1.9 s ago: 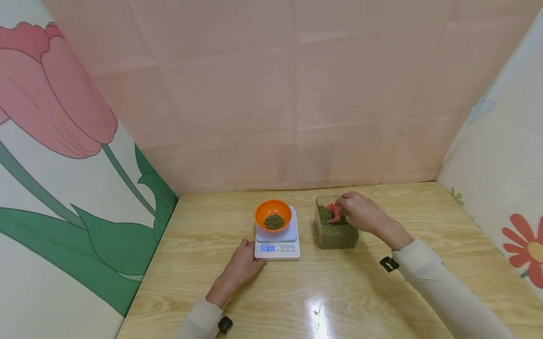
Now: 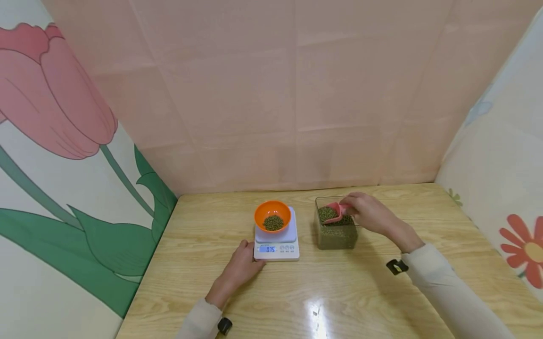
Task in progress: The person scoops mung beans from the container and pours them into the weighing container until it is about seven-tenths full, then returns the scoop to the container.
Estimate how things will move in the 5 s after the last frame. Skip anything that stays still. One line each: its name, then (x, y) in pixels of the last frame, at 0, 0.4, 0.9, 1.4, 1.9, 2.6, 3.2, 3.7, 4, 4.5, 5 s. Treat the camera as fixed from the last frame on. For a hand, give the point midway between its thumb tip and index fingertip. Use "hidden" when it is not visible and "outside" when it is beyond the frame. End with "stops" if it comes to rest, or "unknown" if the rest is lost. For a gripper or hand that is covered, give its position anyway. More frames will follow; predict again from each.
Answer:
pink plastic scoop: (335, 212) (335, 212) (335, 210) (335, 210) (336, 208) (338, 207) (339, 205) (340, 203) (339, 201) (330, 198) (322, 197)
right hand: (352, 208) (354, 209) (355, 208) (357, 207) (357, 207) (360, 204) (363, 203) (365, 201) (363, 199) (354, 196) (346, 196)

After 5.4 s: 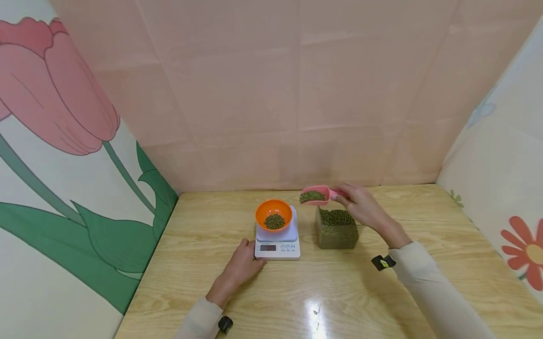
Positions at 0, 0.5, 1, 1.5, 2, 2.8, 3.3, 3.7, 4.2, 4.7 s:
pink plastic scoop: (318, 195) (310, 194) (302, 195) (296, 197) (292, 201) (292, 204) stops
right hand: (341, 195) (331, 193) (323, 194) (317, 197) (313, 201) (312, 203) stops

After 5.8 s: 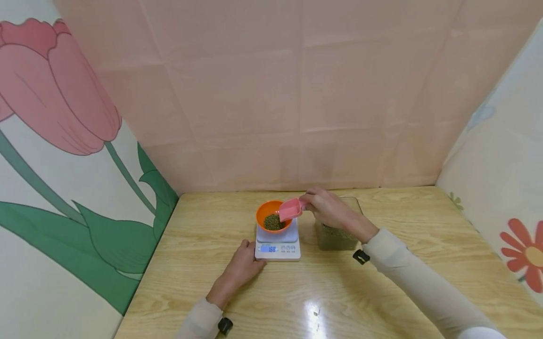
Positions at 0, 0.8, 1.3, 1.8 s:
pink plastic scoop: (292, 209) (296, 209) (303, 206) (311, 202)
right hand: (311, 206) (316, 206) (325, 203) (335, 200)

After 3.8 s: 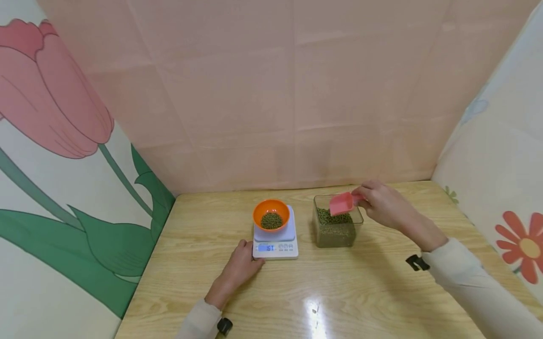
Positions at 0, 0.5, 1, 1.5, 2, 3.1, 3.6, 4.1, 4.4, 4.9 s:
pink plastic scoop: (343, 203) (341, 207) (341, 209) (338, 211) (336, 211) stops
right hand: (365, 200) (363, 203) (361, 206) (356, 208) (353, 209) (351, 212) (345, 215) stops

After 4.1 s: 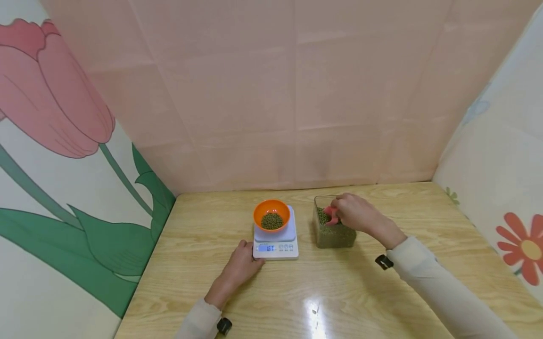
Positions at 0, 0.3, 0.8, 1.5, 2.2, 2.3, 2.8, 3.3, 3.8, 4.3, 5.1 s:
right hand: (346, 214) (346, 215) (348, 216) (345, 211) (345, 211) (345, 210) (347, 210) (349, 210) (350, 209) (352, 208) (355, 207)

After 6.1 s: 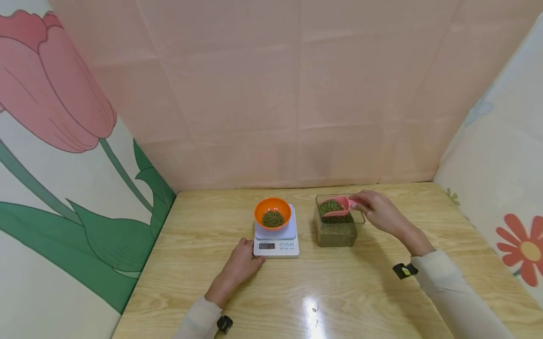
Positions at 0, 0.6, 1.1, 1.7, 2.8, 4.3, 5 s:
pink plastic scoop: (338, 206) (341, 204) (341, 202) (340, 199) (323, 193) (303, 192) (294, 199)
right hand: (360, 202) (364, 200) (366, 199) (364, 197) (346, 191) (325, 191) (315, 197)

